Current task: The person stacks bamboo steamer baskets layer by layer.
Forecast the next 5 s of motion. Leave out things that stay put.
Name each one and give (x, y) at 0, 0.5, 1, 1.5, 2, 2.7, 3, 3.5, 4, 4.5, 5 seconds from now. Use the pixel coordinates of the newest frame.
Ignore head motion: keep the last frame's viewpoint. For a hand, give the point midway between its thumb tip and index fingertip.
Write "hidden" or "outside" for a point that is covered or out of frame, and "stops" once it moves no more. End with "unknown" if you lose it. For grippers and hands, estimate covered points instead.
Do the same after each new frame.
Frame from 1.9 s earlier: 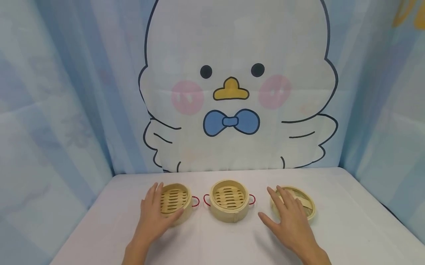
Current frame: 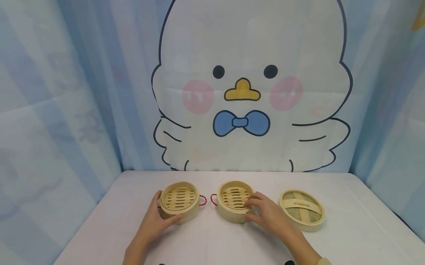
bamboo steamer basket with red handles: (235, 201) (233, 198) (232, 190) (223, 185) (211, 182) (189, 184) (182, 186) (179, 189) (179, 191) stops
right hand: (244, 211) (241, 206) (239, 199) (230, 193) (216, 190) (194, 192) (187, 194) (182, 197) (180, 198) (179, 198) (191, 190)

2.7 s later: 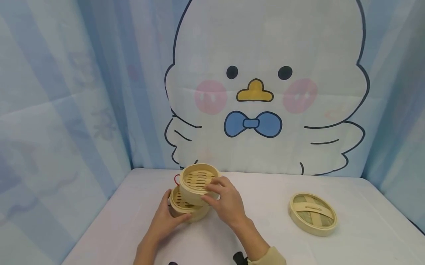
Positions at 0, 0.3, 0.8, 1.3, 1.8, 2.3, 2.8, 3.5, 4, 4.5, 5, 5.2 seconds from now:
bamboo steamer basket with red handles: (199, 184) (193, 185) (189, 188) stops
right hand: (205, 192) (198, 194) (193, 196) (191, 198) (190, 198) (203, 189) (231, 188) (262, 184) (289, 189) (301, 194) (308, 198) (309, 203)

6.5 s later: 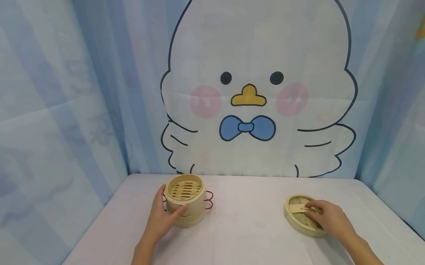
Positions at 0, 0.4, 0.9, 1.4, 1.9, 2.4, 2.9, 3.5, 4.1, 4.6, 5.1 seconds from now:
woven bamboo steamer lid: (307, 214) (308, 214) (307, 214) (303, 210) (298, 204) (289, 196) (279, 192) (260, 186) (247, 183) (235, 182) (225, 180)
right hand: (305, 208) (305, 209) (305, 208) (302, 204) (297, 198) (288, 191) (279, 187) (263, 181) (250, 178) (238, 177) (228, 176)

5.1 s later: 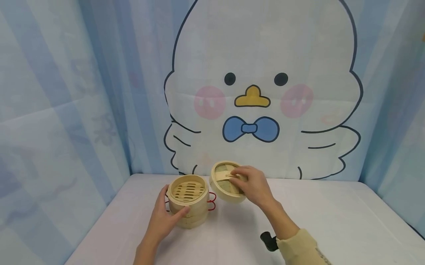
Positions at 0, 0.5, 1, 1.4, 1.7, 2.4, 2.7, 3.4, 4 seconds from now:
woven bamboo steamer lid: (229, 181) (216, 179) (208, 179) (200, 181) (194, 182) (186, 185) stops
right hand: (232, 177) (219, 174) (211, 174) (202, 176) (195, 177) (187, 179) stops

